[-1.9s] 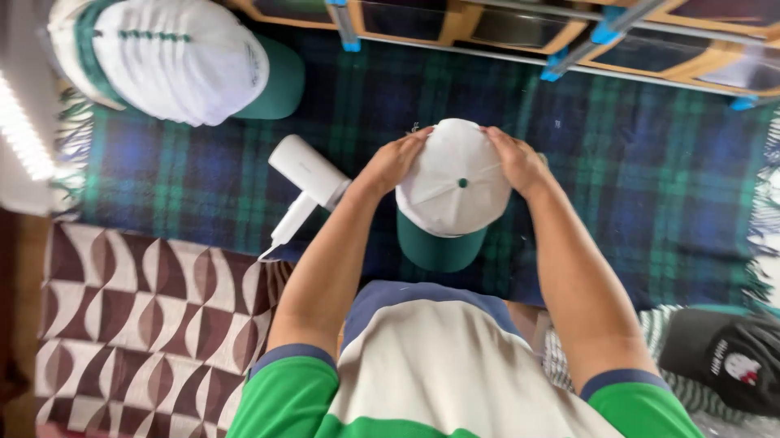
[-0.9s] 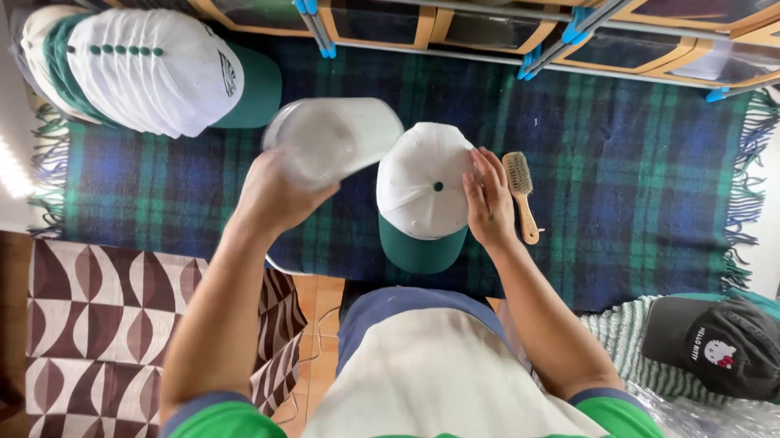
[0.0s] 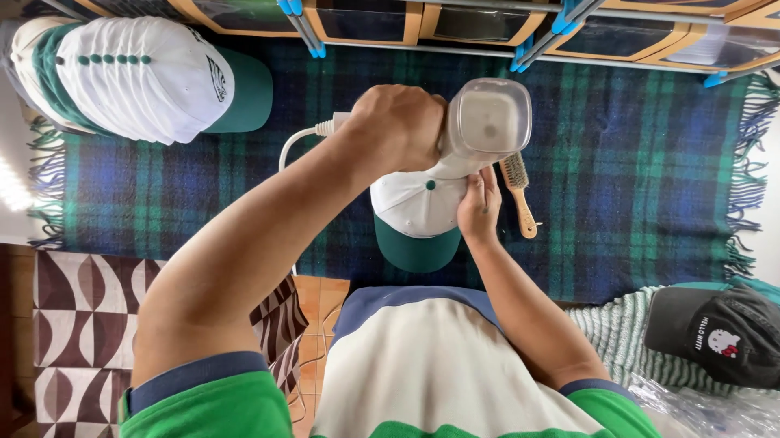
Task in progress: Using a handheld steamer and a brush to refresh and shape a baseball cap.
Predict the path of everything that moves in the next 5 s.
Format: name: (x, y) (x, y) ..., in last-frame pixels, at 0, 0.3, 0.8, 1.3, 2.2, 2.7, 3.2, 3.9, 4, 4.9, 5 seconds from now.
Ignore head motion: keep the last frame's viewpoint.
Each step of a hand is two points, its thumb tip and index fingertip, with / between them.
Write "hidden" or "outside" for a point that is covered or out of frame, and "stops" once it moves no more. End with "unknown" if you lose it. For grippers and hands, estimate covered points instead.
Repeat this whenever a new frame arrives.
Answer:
white handheld garment steamer: (478, 134) (459, 128) (481, 131) (458, 121) (428, 55) (464, 98) (441, 137) (326, 130) (326, 124) (348, 94) (344, 98)
left hand: (426, 153)/(426, 135) (408, 158)/(405, 138) (428, 156)/(433, 136) (412, 151)/(407, 131) (399, 94)/(390, 87) (424, 133)/(414, 122) (402, 172)/(394, 141) (331, 160)/(328, 160) (329, 156)/(328, 146) (344, 127)/(335, 134) (342, 133)/(336, 137)
right hand: (477, 168)/(481, 144) (478, 164)/(480, 148) (476, 167)/(481, 143) (480, 166)/(481, 148) (482, 171)/(477, 150) (480, 167)/(480, 151) (474, 165)/(470, 151) (435, 125)/(430, 121) (440, 125)/(437, 116) (437, 133)/(430, 125) (440, 132)/(434, 124)

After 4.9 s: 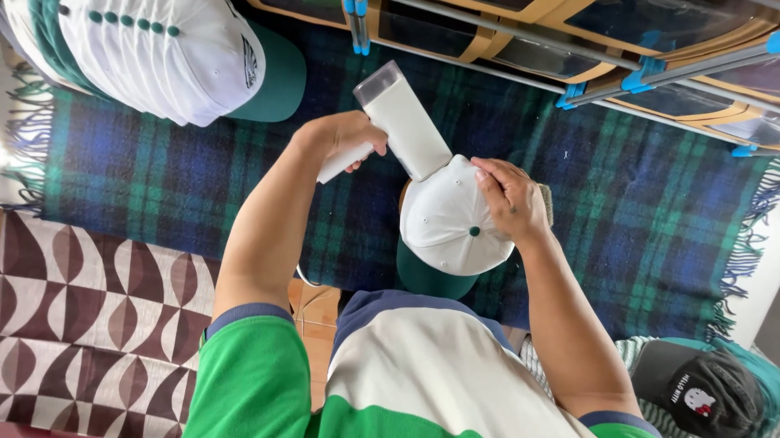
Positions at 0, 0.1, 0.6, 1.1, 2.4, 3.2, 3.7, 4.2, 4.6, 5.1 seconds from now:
white handheld garment steamer: (401, 124) (395, 127) (476, 158) (523, 161) (354, 196) (352, 192) (355, 181) (354, 202) (425, 230) (418, 230)
left hand: (385, 152)/(372, 155) (383, 158)/(372, 157) (440, 196)/(423, 165) (489, 197)/(464, 172) (366, 220)/(359, 225) (354, 218)/(350, 209) (355, 211)/(355, 199) (362, 226)/(353, 215) (421, 260)/(393, 221) (417, 265)/(384, 228)
right hand: (480, 173)/(473, 161) (483, 171)/(477, 161) (508, 188)/(503, 173) (513, 191)/(502, 170) (503, 185)/(500, 167) stops

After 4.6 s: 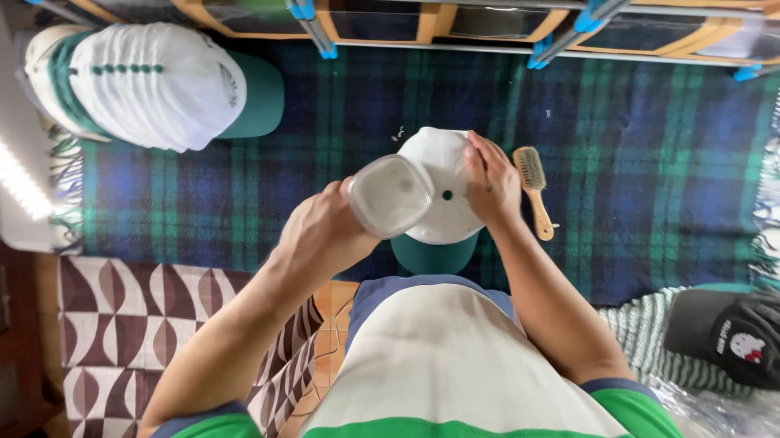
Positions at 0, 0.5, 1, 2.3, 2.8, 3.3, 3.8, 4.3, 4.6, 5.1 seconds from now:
white handheld garment steamer: (392, 195) (385, 195) (449, 146) (342, 218) (346, 178) (339, 192) (463, 211) (549, 189) (498, 143) (499, 151)
left hand: (391, 222)/(364, 193) (386, 227)/(356, 201) (417, 191)/(395, 163) (357, 234)/(353, 246) (348, 206)/(348, 203) (339, 214)/(338, 207) (492, 263)/(475, 226) (436, 123)/(445, 129) (439, 131)/(443, 131) (443, 126)/(441, 125)
right hand: (470, 151)/(472, 133) (475, 150)/(470, 134) (489, 154)/(472, 148) (490, 146)/(483, 138) (481, 150)/(482, 137) (483, 149)/(487, 139) (464, 285)/(489, 231) (560, 237)/(571, 213) (508, 192)/(524, 173) (518, 197)/(537, 180)

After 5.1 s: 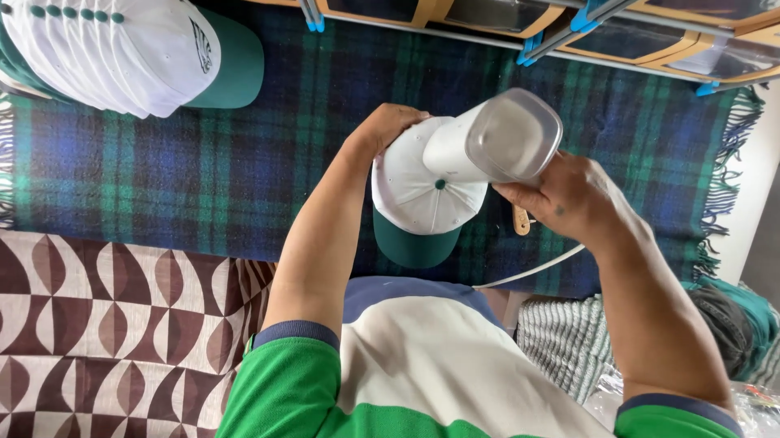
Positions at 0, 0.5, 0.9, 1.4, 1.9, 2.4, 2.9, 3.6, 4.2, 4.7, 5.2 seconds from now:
white handheld garment steamer: (490, 141) (488, 141) (495, 149) (513, 88) (508, 165) (512, 159) (556, 158) (521, 119) (529, 177) (514, 166) (501, 149)
left hand: (431, 114)/(428, 112) (430, 115)/(426, 117) (428, 119)/(427, 117) (413, 136)/(430, 124) (422, 165)/(411, 133) (420, 160)/(407, 128) (423, 141)/(410, 120) (421, 137)/(410, 116) (425, 136)/(416, 114) (427, 121)/(422, 117) (427, 120)/(420, 119)
right hand: (506, 189)/(525, 173) (502, 190)/(523, 172) (508, 197)/(532, 177) (530, 107)/(531, 122) (508, 204)/(525, 200) (501, 203)/(522, 189) (547, 186)/(550, 204) (535, 137)/(531, 151) (522, 218)/(545, 220) (508, 208)/(541, 194) (498, 194)/(527, 175)

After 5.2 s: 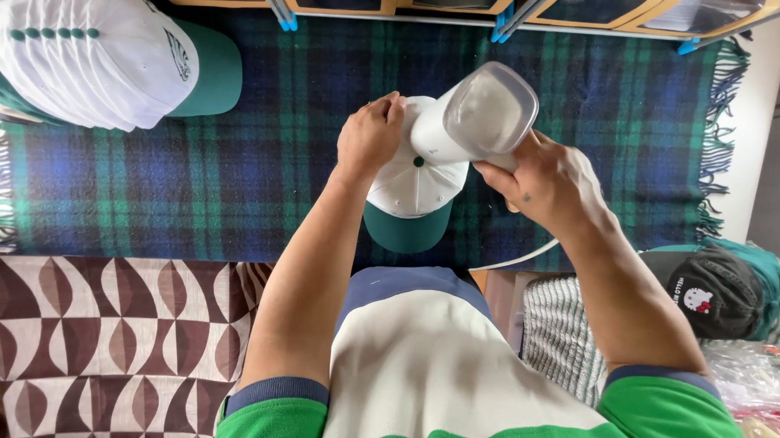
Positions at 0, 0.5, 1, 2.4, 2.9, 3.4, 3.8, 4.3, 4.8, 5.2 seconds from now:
white handheld garment steamer: (475, 118) (482, 113) (525, 132) (491, 213) (488, 191) (504, 158) (503, 166) (531, 167) (389, 156) (341, 171)
left hand: (402, 100)/(398, 102) (397, 101)/(394, 105) (394, 101)/(392, 102) (401, 93)/(392, 107) (401, 91)/(389, 103) (403, 96)/(391, 114) (405, 96)/(389, 111) (385, 86)/(387, 91) (395, 222)/(387, 194) (341, 213)/(334, 186)
right hand: (476, 164)/(504, 142) (481, 163)/(506, 139) (521, 163)/(527, 162) (481, 247)/(510, 228) (475, 232)/(499, 222) (482, 196)/(519, 203) (494, 208)/(523, 205) (517, 187)/(526, 189) (397, 244)/(421, 223) (427, 116)/(420, 96)

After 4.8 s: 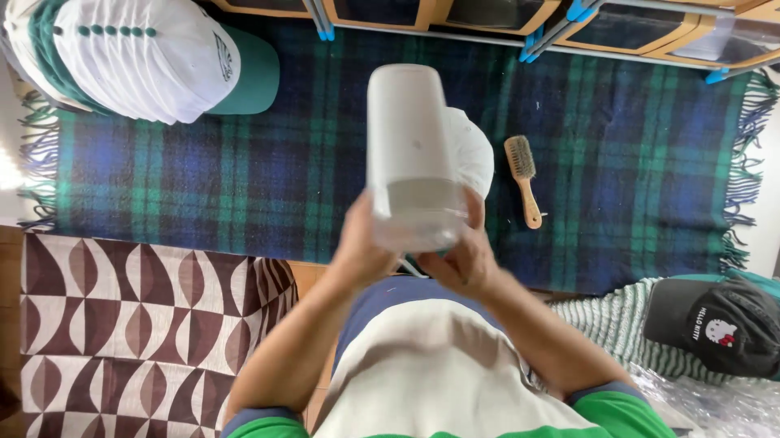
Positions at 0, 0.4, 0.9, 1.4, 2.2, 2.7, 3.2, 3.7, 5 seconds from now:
white handheld garment steamer: (412, 158) (365, 169) (363, 159) (393, 155) (332, 143) (337, 113) (438, 107) (503, 115) (375, 202)
left hand: (414, 222)/(407, 195) (362, 210)/(356, 184) (361, 193)/(335, 171) (386, 183)/(363, 156) (339, 171)/(336, 176) (340, 144)/(335, 148) (414, 153)/(393, 116) (453, 141)/(446, 114) (376, 233)/(362, 207)
right hand: (413, 244)/(440, 223) (450, 124)/(444, 105) (452, 121)/(445, 103) (452, 123)/(445, 104) (457, 122)/(450, 105) (463, 126)/(460, 109) (485, 132)/(474, 119) (492, 135)/(480, 121) (451, 121)/(445, 104)

